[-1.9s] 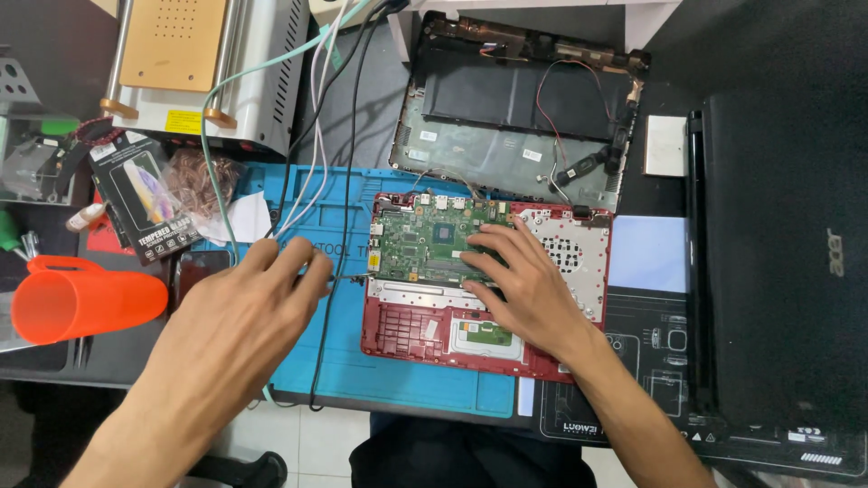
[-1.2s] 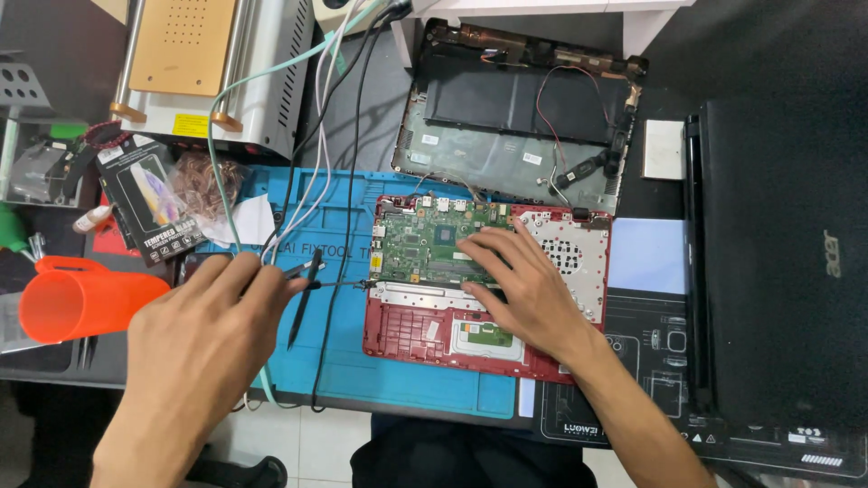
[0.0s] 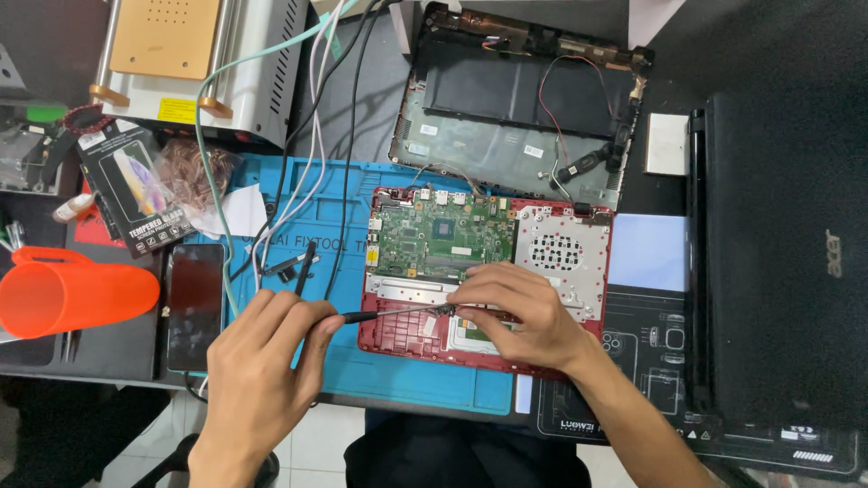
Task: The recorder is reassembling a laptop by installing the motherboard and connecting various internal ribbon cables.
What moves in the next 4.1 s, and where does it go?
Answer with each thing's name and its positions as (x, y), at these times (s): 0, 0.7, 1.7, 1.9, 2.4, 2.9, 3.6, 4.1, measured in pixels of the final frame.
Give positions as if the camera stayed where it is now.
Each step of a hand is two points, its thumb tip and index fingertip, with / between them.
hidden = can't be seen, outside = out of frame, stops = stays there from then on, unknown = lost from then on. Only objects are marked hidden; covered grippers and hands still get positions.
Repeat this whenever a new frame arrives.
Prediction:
black-handled precision screwdriver: (366, 316) (369, 324) (376, 324) (378, 325) (379, 325) (385, 328) (371, 324) (358, 322)
left hand: (336, 317)/(327, 316) (331, 325)/(325, 325) (347, 327)/(337, 326) (349, 328)/(339, 324) (352, 333)/(340, 327) (364, 336)/(350, 327) (349, 332)/(338, 328) (332, 329)/(318, 325)
right hand: (462, 316)/(457, 301) (470, 318)/(469, 307) (465, 329)/(470, 309) (465, 329)/(470, 310) (465, 328)/(469, 307) (461, 331)/(462, 311) (481, 303)/(476, 293) (476, 295)/(473, 284)

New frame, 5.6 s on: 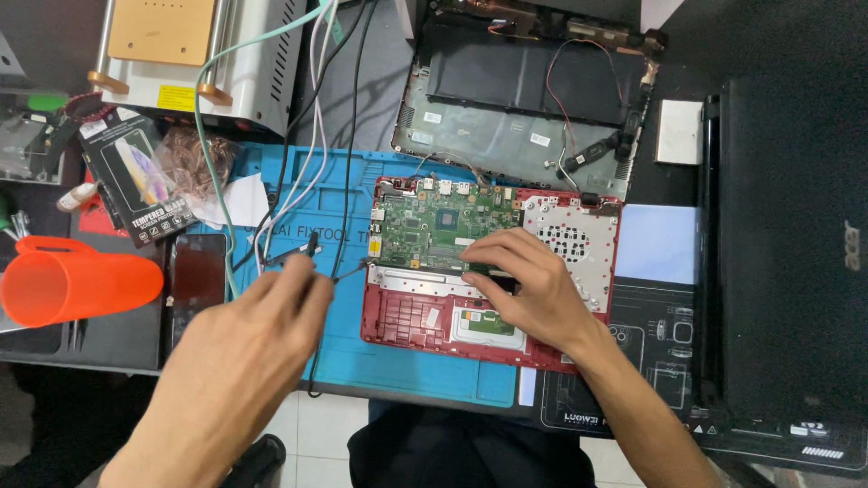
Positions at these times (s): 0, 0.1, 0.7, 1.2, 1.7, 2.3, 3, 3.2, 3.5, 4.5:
black-handled precision screwdriver: (334, 279) (326, 288) (340, 272) (316, 269) (287, 280) (317, 303) (374, 311) stops
left hand: (306, 315)/(280, 304) (310, 332)/(326, 292) (313, 305)/(290, 292) (267, 312)/(290, 267) (267, 297)/(251, 294) (285, 312)/(274, 301) (348, 320)/(335, 321) (352, 322)/(340, 319) (353, 323)/(341, 319) (359, 323)/(346, 312)
right hand: (470, 282)/(466, 262) (468, 280)/(467, 260) (470, 277)/(466, 261) (470, 278)/(466, 258) (466, 284)/(464, 259) (462, 292)/(461, 260) (461, 309)/(477, 294) (459, 313)/(479, 290) (458, 313)/(468, 289) (467, 298)/(465, 291)

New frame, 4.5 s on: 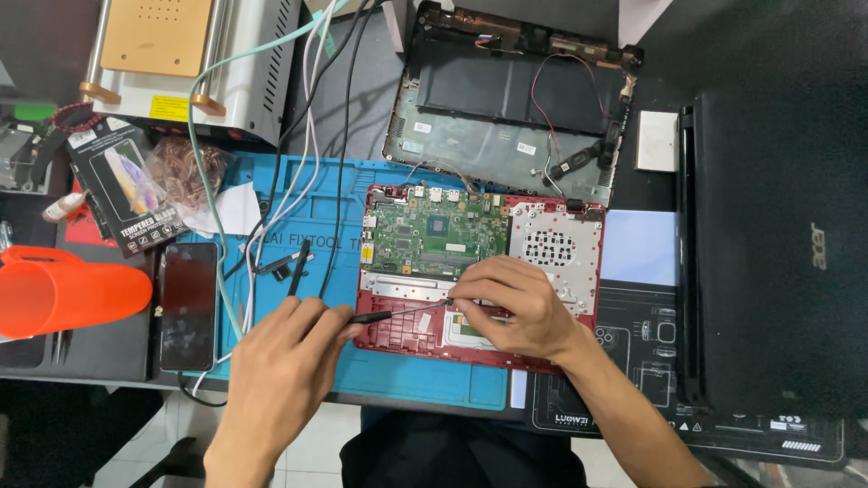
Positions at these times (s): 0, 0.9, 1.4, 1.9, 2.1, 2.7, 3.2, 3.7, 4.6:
black-handled precision screwdriver: (377, 316) (364, 314) (383, 298) (359, 305) (320, 288) (321, 281) (321, 282) (335, 279) (337, 281)
left hand: (357, 328)/(344, 317) (337, 325)/(329, 320) (353, 311)/(345, 292) (334, 330)/(330, 305) (275, 328)/(298, 290) (279, 314)/(299, 284) (322, 304)/(285, 295) (329, 306)/(310, 277) (326, 316)/(357, 276)
right hand: (463, 303)/(461, 297) (481, 276)/(483, 265) (505, 272)/(504, 265) (473, 295)/(472, 255) (471, 291)/(469, 237) (469, 282)/(470, 235) stops

